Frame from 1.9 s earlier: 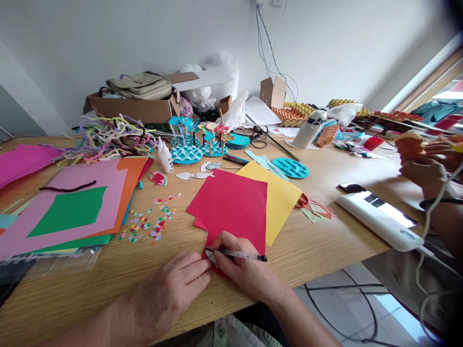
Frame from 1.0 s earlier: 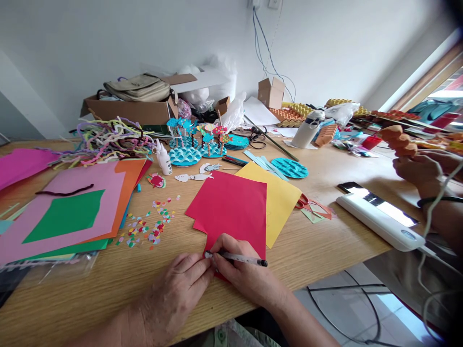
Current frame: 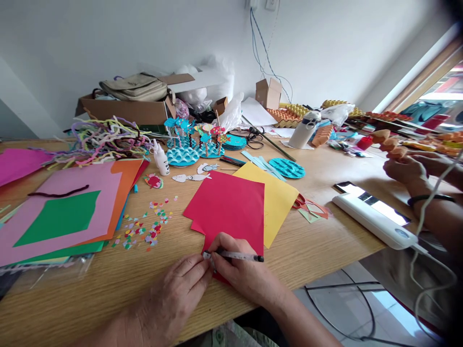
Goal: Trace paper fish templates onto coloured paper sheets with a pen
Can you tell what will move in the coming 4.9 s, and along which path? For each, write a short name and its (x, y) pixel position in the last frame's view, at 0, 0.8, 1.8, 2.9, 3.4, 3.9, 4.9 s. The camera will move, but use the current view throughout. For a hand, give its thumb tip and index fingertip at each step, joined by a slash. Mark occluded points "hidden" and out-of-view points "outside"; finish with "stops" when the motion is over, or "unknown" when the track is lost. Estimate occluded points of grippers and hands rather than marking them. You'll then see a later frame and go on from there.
clear pen with black end: (237, 255) (240, 252) (247, 255) (233, 251) (245, 252) (250, 259) (259, 264)
left hand: (200, 281)/(216, 269) (203, 281)/(218, 268) (205, 281)/(217, 268) (206, 281)/(223, 268) (210, 281)/(220, 266) (209, 276)/(222, 264) (209, 273)/(224, 264)
right hand: (216, 256)/(213, 259) (218, 252)/(215, 257) (227, 256)/(225, 260) (216, 256)/(212, 257) (226, 255)/(224, 259) (229, 258)/(227, 263) (237, 258)/(236, 264)

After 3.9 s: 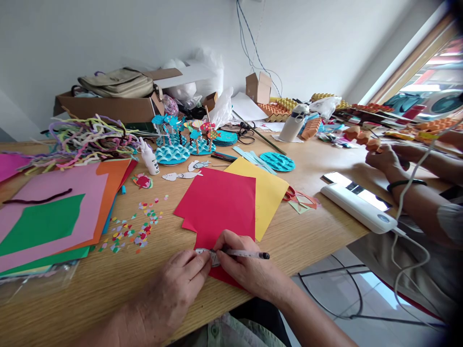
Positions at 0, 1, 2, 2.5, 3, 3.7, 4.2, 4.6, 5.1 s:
clear pen with black end: (241, 254) (250, 258) (250, 274) (252, 263) (252, 262) (252, 261) (250, 262) (255, 259) (250, 259)
right hand: (220, 253)/(218, 258) (228, 253)/(227, 259) (227, 260)/(225, 266) (226, 257)/(226, 262) (228, 256)/(227, 261) (228, 254)/(228, 261) (229, 257)/(226, 261) (231, 255)/(230, 261) (228, 256)/(225, 260)

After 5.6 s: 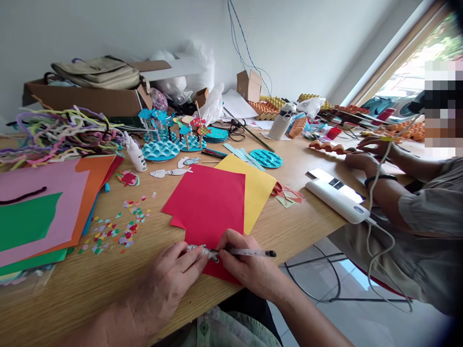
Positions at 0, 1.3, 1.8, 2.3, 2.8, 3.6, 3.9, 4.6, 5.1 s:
clear pen with black end: (245, 253) (258, 283) (253, 300) (266, 286) (258, 287) (260, 276) (258, 276) (263, 272) (256, 273)
left hand: (191, 265)/(208, 254) (198, 265)/(214, 255) (199, 267)/(214, 254) (200, 267)/(214, 255) (197, 265)/(213, 255) (201, 267)/(213, 256) stops
right hand: (223, 253)/(222, 259) (233, 264)/(230, 269) (232, 268)/(229, 277) (233, 265)/(232, 274) (231, 265)/(229, 273) (231, 263)/(231, 270) (231, 263)/(227, 270) (233, 260)/(233, 268) (229, 263)/(228, 269)

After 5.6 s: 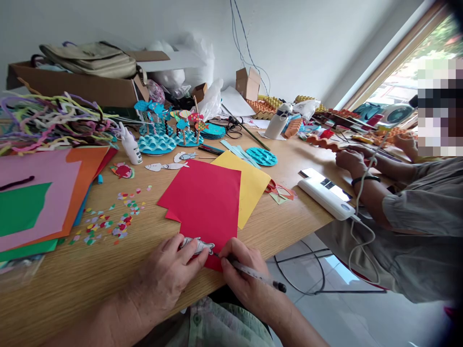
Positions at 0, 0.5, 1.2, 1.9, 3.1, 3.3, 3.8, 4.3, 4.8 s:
clear pen with black end: (252, 273) (249, 270) (249, 269) (247, 258) (245, 260) (244, 260) (239, 257) (239, 254) (231, 258)
left hand: (191, 258)/(208, 249) (195, 259)/(208, 248) (193, 258)/(205, 250) (191, 256)/(205, 250) (188, 254)/(203, 249) (188, 253)/(204, 251) (190, 248)/(204, 251) stops
right hand: (225, 260)/(224, 266) (222, 260)/(221, 267) (223, 261)/(220, 266) (223, 252)/(223, 259) (220, 255)/(218, 260) (219, 254)/(216, 258) (216, 255)/(213, 260) (214, 255)/(211, 259) (206, 257)/(201, 262)

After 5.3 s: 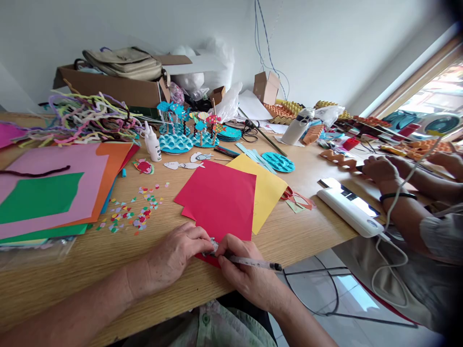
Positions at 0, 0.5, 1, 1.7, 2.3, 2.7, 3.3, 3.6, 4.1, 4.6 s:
clear pen with black end: (250, 261) (258, 255) (258, 258) (247, 268) (249, 271) (248, 267) (248, 265) (248, 265) (243, 264) (248, 264)
left hand: (205, 248)/(217, 253) (198, 243)/(219, 251) (199, 243)/(218, 252) (204, 246)/(213, 254) (205, 247)/(209, 259) (201, 246)/(207, 259) (203, 248)/(207, 260) (204, 248)/(208, 259) (202, 247)/(207, 259) (202, 245)/(210, 252)
right hand: (224, 258)/(221, 262) (233, 253)/(230, 258) (233, 255)/(231, 260) (220, 261)/(216, 263) (220, 264)/(219, 269) (221, 260)/(218, 264) (221, 261)/(221, 267) (221, 262)/(220, 268) (217, 261)/(213, 263) (220, 260)/(218, 266)

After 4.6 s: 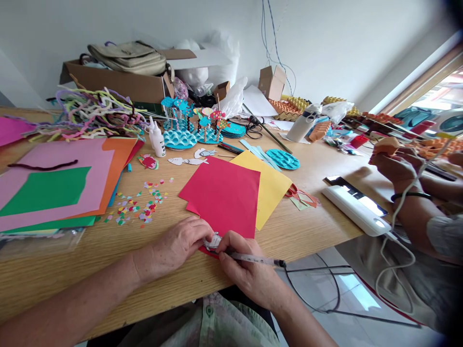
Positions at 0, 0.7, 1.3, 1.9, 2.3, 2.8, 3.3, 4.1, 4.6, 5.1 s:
clear pen with black end: (252, 258) (244, 256) (247, 257) (238, 252) (233, 252) (237, 252) (232, 252) (252, 269) (251, 268) (233, 226)
left hand: (206, 239)/(214, 247) (205, 237)/(210, 244) (205, 239)/(212, 245) (198, 240)/(206, 247) (195, 239)/(206, 242) (196, 238)/(206, 244) (197, 237)/(206, 241) (193, 233)/(213, 235) (200, 264)/(213, 247) (203, 268)/(214, 248)
right hand: (224, 254)/(223, 260) (219, 251)/(215, 255) (221, 253)/(218, 257) (216, 249)/(213, 252) (211, 245)/(208, 248) (214, 248)/(211, 251) (209, 244)/(205, 247) (226, 241)/(222, 244) (225, 241)/(220, 245) (211, 235)/(208, 238)

